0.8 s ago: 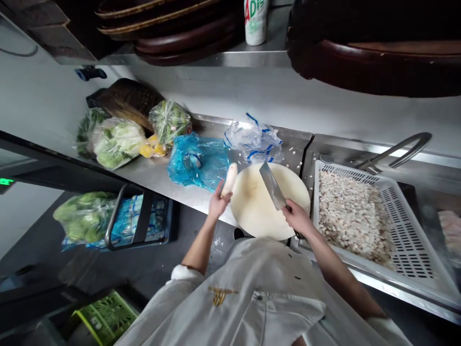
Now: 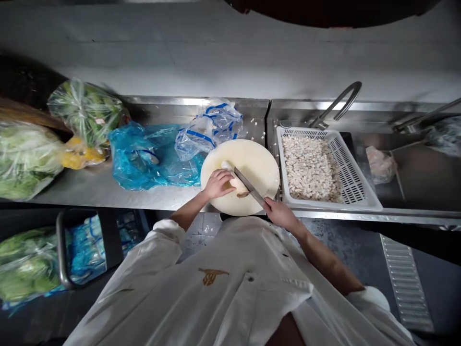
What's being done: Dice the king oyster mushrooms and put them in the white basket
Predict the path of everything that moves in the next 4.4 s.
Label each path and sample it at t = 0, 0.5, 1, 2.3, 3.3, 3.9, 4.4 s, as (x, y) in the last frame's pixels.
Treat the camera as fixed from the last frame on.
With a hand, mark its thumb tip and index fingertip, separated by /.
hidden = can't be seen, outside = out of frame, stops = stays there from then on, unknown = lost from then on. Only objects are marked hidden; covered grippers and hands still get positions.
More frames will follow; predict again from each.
steel cleaver: (251, 188) (243, 179) (235, 171) (232, 173) (233, 175) (260, 165) (263, 171)
left hand: (235, 190)/(235, 179) (236, 188)/(235, 177) (235, 188)/(236, 177) (234, 187)/(234, 177) (231, 184)/(232, 178) (229, 183)/(239, 170) (222, 180)/(227, 177)
right hand: (263, 202)/(264, 205) (254, 199)/(257, 200) (244, 186)/(248, 190) (241, 187)/(245, 191) (240, 189)/(243, 192) (266, 184)/(266, 183) (270, 190)/(268, 190)

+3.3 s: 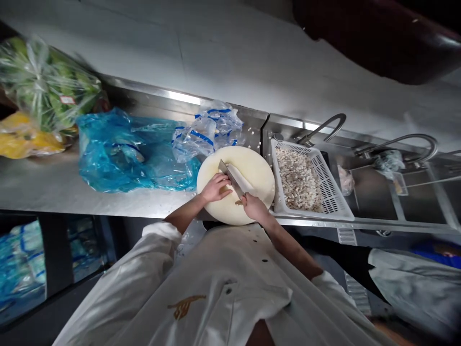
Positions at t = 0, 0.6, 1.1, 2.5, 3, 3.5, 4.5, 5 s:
steel cleaver: (234, 183) (262, 175) (263, 180) (262, 181) (253, 181) (248, 180) (249, 177) (246, 187)
left hand: (232, 192)/(232, 185) (228, 190)/(240, 178) (221, 187)/(226, 184) (225, 196)/(236, 189) (239, 187)/(242, 180) (238, 187)/(241, 180) (232, 192)/(235, 183) (235, 201)/(234, 190)
right hand: (241, 198)/(242, 200) (268, 194)/(266, 193) (269, 200)/(266, 200) (268, 200)/(266, 199) (265, 196)/(262, 198) (259, 194)/(258, 196) (258, 196)/(258, 198) (259, 205)/(259, 208)

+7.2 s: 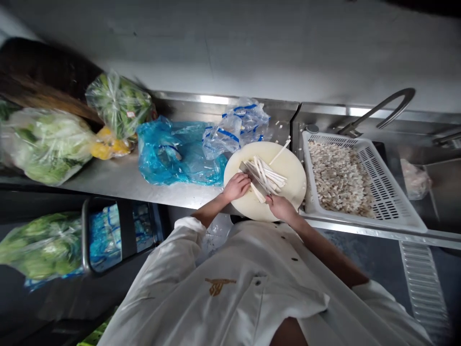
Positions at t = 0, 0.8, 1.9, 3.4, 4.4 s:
steel cleaver: (256, 182) (263, 205) (302, 175) (273, 172) (266, 168)
right hand: (267, 196)/(268, 200) (274, 210)/(272, 210) (306, 193)/(303, 196) (284, 186)/(284, 191) (274, 186)/(275, 189)

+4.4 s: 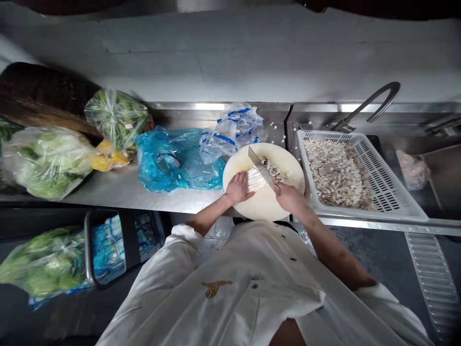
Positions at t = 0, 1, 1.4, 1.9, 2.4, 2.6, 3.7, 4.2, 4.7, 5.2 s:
steel cleaver: (263, 170) (259, 179) (251, 177) (251, 175) (244, 180) (243, 179) (235, 184) (266, 179) (283, 191) (282, 205)
left hand: (255, 192)/(249, 173) (252, 197)/(250, 191) (251, 197)/(250, 188) (248, 198)/(247, 188) (245, 198)/(244, 189) (244, 200)/(244, 190) (238, 202)/(240, 195) (243, 206)/(241, 188) (273, 198)/(274, 179) (276, 184)/(274, 177)
right hand: (272, 187)/(273, 190) (268, 194)/(272, 198) (261, 190)/(265, 193) (259, 191)/(262, 195) (254, 195)/(257, 198) (253, 193)/(256, 196) (245, 198)/(248, 201) (274, 198)/(274, 202) (288, 207)/(287, 212) (284, 210)/(290, 216)

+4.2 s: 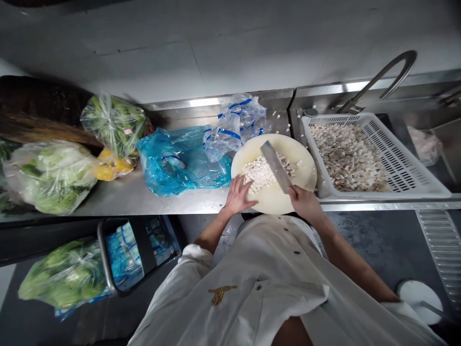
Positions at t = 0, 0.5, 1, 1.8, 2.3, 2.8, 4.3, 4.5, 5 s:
steel cleaver: (278, 170) (297, 180) (297, 195) (460, 191) outside (460, 173) (451, 167) stops
king oyster mushroom: (262, 172) (267, 165) (268, 162) (271, 156) stops
left hand: (257, 200)/(252, 182) (287, 189)/(286, 170) (288, 175)/(286, 167) (376, 172)/(380, 159) (354, 148)/(357, 134) (357, 170)/(360, 156) (355, 147)/(359, 135) (360, 136)/(365, 124) (362, 175)/(372, 164)
right hand: (289, 189)/(289, 193) (303, 196)/(303, 201) (300, 200)/(307, 206) outside outside outside outside/(448, 194) stops

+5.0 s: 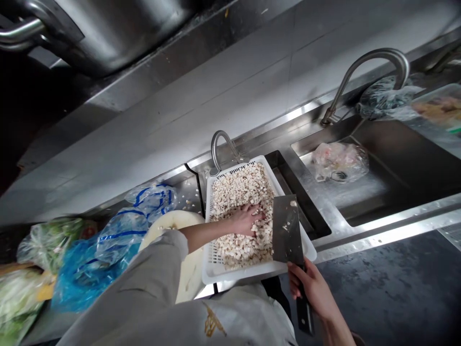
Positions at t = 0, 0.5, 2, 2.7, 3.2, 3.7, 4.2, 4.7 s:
steel cleaver: (288, 234) (289, 235) (192, 254) (179, 265) (165, 280) (237, 232) (181, 250) (165, 265)
king oyster mushroom: (162, 242) (162, 242) (166, 247) (165, 254) (156, 257) (156, 257) (156, 257) (159, 260)
left hand: (254, 236)/(264, 218) (255, 196)/(259, 182) (162, 279)/(148, 258) (176, 259)/(172, 243) (164, 251)/(165, 241) (230, 250)/(233, 246) (180, 297)/(183, 281) (166, 268)/(158, 246)
right hand: (286, 261)/(293, 271) (286, 261)/(294, 271) (193, 283)/(201, 278) (177, 288)/(188, 286) (162, 302)/(176, 298) (240, 266)/(247, 269) (188, 275)/(192, 277) (172, 286)/(179, 288)

